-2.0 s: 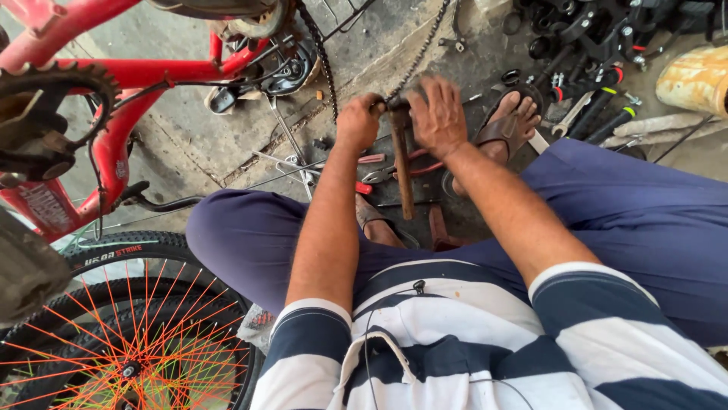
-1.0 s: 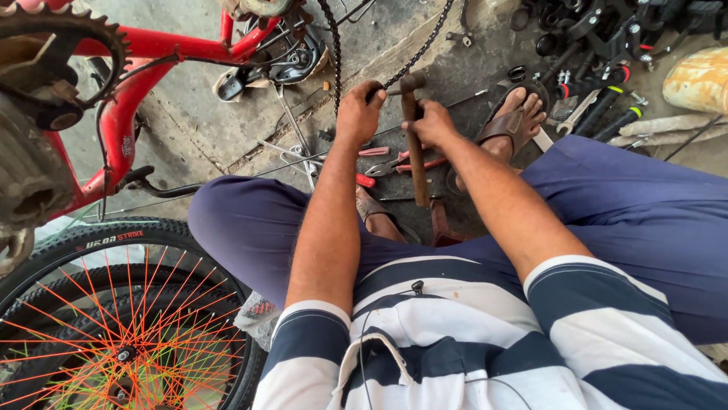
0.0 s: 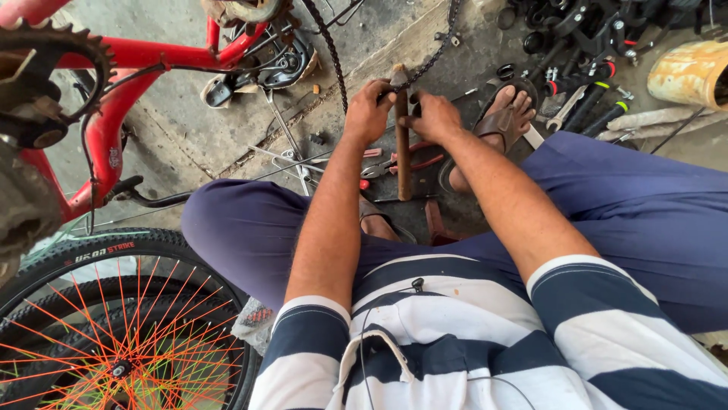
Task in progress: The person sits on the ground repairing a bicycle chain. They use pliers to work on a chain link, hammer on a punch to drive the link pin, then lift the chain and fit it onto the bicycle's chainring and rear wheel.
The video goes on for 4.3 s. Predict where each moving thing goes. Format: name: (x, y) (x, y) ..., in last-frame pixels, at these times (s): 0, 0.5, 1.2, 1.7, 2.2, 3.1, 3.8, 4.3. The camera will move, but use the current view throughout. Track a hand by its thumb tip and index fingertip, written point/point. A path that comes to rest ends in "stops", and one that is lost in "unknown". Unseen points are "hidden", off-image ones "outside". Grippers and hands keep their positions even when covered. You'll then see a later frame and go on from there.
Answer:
bicycle chain: (395, 88) (394, 86) (402, 88) (394, 87) (403, 85) (414, 93) stops
hammer with light wooden handle: (403, 134) (385, 143) (385, 142) (386, 142) (347, 102) (354, 124) (354, 114) (351, 99)
left hand: (399, 88)/(396, 78) (398, 84)/(397, 75) (399, 82)/(397, 75) (397, 82)/(399, 74) (408, 80)/(411, 70) (416, 86)/(420, 80) stops
right hand: (395, 116)/(408, 95) (413, 88)/(407, 62) (406, 88)/(409, 77) (406, 85)/(386, 65) (403, 85)/(419, 70) (424, 92)/(426, 85) (418, 100)/(420, 73) (413, 102)/(407, 65)

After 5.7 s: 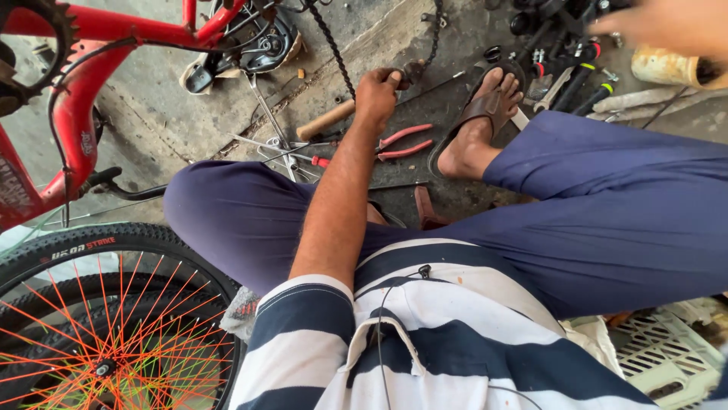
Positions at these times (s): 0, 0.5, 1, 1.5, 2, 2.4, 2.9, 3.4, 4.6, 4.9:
bicycle chain: (405, 77) (404, 75) (403, 76) (410, 72) (407, 71) (408, 70) (405, 70) (399, 65) (381, 77) (394, 59)
hammer with light wooden handle: (346, 110) (346, 110) (346, 110) (346, 110) (346, 110) (346, 110) (346, 110) (346, 110) (383, 83) (325, 89)
hammer with dark wooden handle: hidden hidden hidden hidden (467, 71) (449, 72) (447, 67) (489, 56) (505, 61) (505, 61)
left hand: (402, 64)/(406, 65) (402, 65)/(407, 66) (401, 68)/(407, 68) (404, 63)/(408, 63) (407, 60)/(410, 60) (410, 61)/(412, 60) (404, 63)/(407, 64) (396, 63)/(402, 54) (381, 85)/(377, 72) (391, 65)/(386, 53)
right hand: (570, 69)/(571, 34) (652, 156)/(666, 128) (678, 206)/(700, 179) (666, 66)/outside (464, 94)/(480, 65) (456, 88)/(461, 54) (445, 81)/(454, 51) (499, 69)/(505, 51) (391, 78)/(406, 57) (380, 75)/(403, 51)

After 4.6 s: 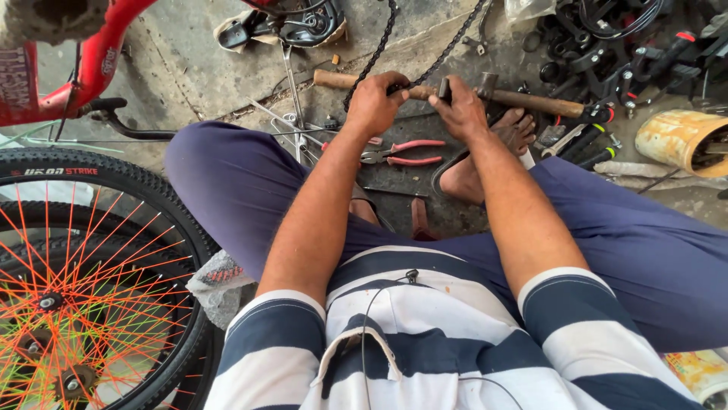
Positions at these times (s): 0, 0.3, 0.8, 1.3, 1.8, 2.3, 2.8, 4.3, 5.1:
bicycle chain: (409, 85) (428, 72) (439, 67) (425, 96) (421, 100) (419, 100) (411, 99) (417, 100) (411, 88)
hammer with light wooden handle: (412, 91) (358, 80) (447, 67) (420, 85) (417, 88) (420, 91) (406, 89) (411, 89) (407, 75)
left hand: (408, 93)/(407, 80) (424, 77)/(422, 64) (426, 78)/(432, 67) (412, 101)/(397, 81) (407, 99)/(390, 67) (404, 97)/(404, 55) (397, 98)/(388, 50) (397, 97)/(396, 48) (390, 85)/(392, 37)
right hand: (419, 90)/(438, 74) (411, 82)/(439, 67) (429, 87)/(458, 55) (405, 104)/(426, 77) (438, 80)/(423, 81) (437, 91)/(436, 86) (430, 89)/(426, 82) (461, 72)/(440, 70) (388, 111)/(376, 88)

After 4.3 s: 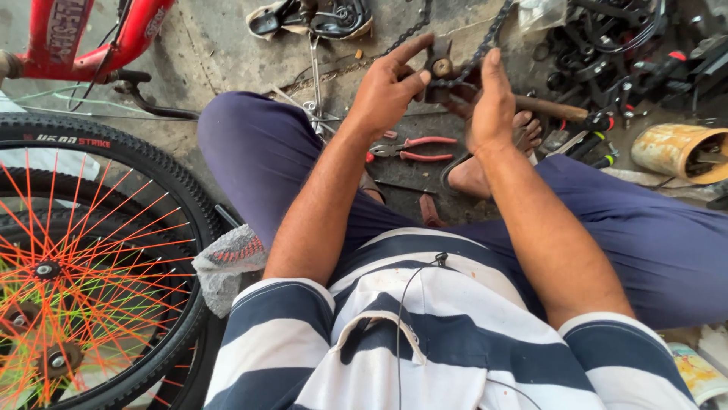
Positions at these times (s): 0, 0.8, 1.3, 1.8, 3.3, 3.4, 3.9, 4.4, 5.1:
bicycle chain: (446, 83) (442, 70) (447, 66) (443, 66) (446, 47) (447, 42) (424, 54) (461, 60) (436, 63)
hammer with light wooden handle: (441, 73) (439, 58) (442, 53) (444, 53) (434, 36) (433, 32) (429, 54) (443, 52) (446, 55)
hammer with dark wooden handle: (539, 106) (539, 106) (539, 106) (539, 106) (521, 94) (514, 88) (554, 69) (541, 108) (500, 73)
small metal nut: hidden hidden (476, 75) (441, 58) (425, 55) stops
left hand: (428, 78)/(430, 34) (424, 65)/(429, 23) (428, 61)/(429, 20) (433, 58)/(433, 18) (421, 39)/(424, 4) (421, 37)/(423, 2) (419, 58)/(419, 22) (432, 58)/(434, 19) (431, 57)/(434, 19)
right hand: (490, 58)/(468, 58) (408, 104)/(398, 82) (491, 84)/(486, 73) (448, 74)/(472, 54) (510, 86)/(514, 73) (509, 87)/(515, 75) (538, 82)/(547, 62) (518, 121)/(537, 77) (489, 90)/(509, 45)

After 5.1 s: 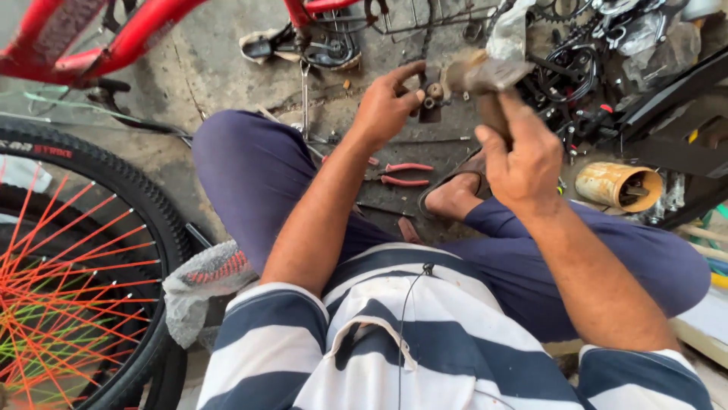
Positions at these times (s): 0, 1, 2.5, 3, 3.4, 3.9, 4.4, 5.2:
bicycle chain: (423, 100) (436, 99) (441, 104) (436, 101) (438, 106) (445, 113) (449, 104) (444, 100)
hammer with light wooden handle: (432, 95) (432, 91) (443, 90) (435, 80) (431, 86) (445, 127) (451, 103) (449, 121)
hammer with dark wooden handle: (494, 112) (479, 117) (459, 130) (449, 121) (451, 125) (463, 118) (500, 139) (483, 115)
left hand: (420, 95)/(423, 63) (421, 94)/(424, 66) (425, 109)/(429, 102) (426, 107)/(425, 95) (427, 112)/(427, 102) (435, 124)/(432, 113) (441, 117)/(438, 107) (443, 120)/(438, 108)
right hand: (480, 126)/(499, 90) (452, 121)/(487, 94) (448, 126)/(464, 107) (440, 115)/(456, 99) (444, 116)/(455, 101) (454, 105)/(463, 92) (488, 143)/(501, 116) (477, 133)/(493, 103)

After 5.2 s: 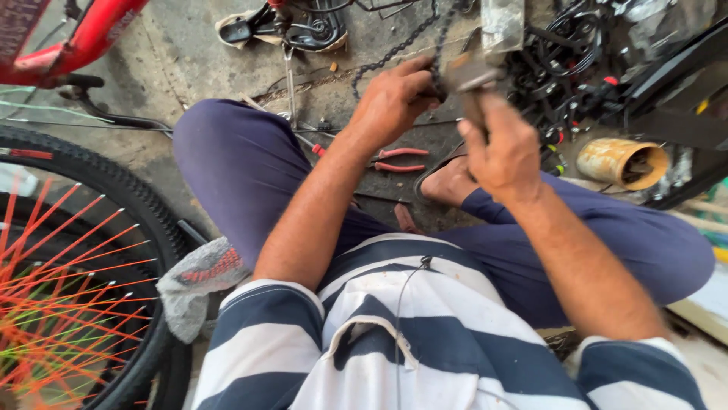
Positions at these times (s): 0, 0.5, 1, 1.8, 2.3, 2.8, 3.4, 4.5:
bicycle chain: (437, 82) (435, 84) (412, 75) (393, 79) (396, 70) (405, 102) (403, 93) (397, 91)
hammer with light wooden handle: (443, 104) (442, 114) (504, 82) (457, 43) (484, 33) (466, 105) (411, 91) (411, 91)
hammer with dark wooden handle: (475, 105) (466, 109) (471, 74) (419, 118) (441, 105) (441, 105) (426, 102) (433, 58)
left hand: (436, 104)/(430, 91) (430, 103)/(426, 89) (408, 90)/(402, 79) (391, 87)/(390, 81) (391, 75)/(383, 71) (404, 106)/(403, 96) (399, 96)/(395, 91) (404, 88)/(401, 87)
right hand: (471, 119)/(488, 87) (454, 90)/(460, 78) (432, 84)/(468, 62) (408, 137)/(413, 120) (435, 54)/(439, 49) (413, 103)/(420, 87) (409, 128)/(417, 113) (416, 80)/(430, 68)

